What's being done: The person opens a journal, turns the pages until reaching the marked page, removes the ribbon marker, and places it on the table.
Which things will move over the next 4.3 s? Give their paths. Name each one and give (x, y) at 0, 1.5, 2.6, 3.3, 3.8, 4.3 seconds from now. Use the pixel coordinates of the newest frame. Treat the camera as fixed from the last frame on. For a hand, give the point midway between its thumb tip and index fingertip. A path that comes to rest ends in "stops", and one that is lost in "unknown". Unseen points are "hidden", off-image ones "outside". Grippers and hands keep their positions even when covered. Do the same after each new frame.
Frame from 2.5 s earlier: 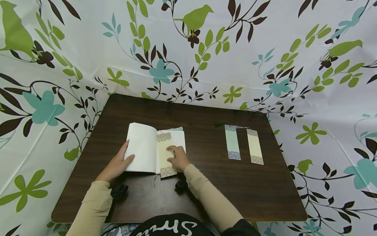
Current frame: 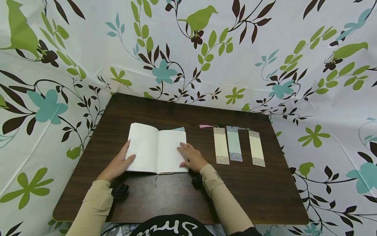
right hand: (177, 157) (152, 163) (177, 162) (169, 154) (150, 167) (162, 164)

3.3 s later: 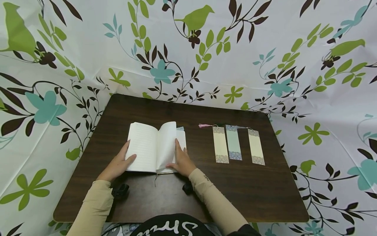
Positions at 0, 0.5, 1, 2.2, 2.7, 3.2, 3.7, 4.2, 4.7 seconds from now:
right hand: (168, 154) (150, 167) (162, 164) (174, 157) (174, 149) (164, 159) (152, 169) (165, 161) (178, 155)

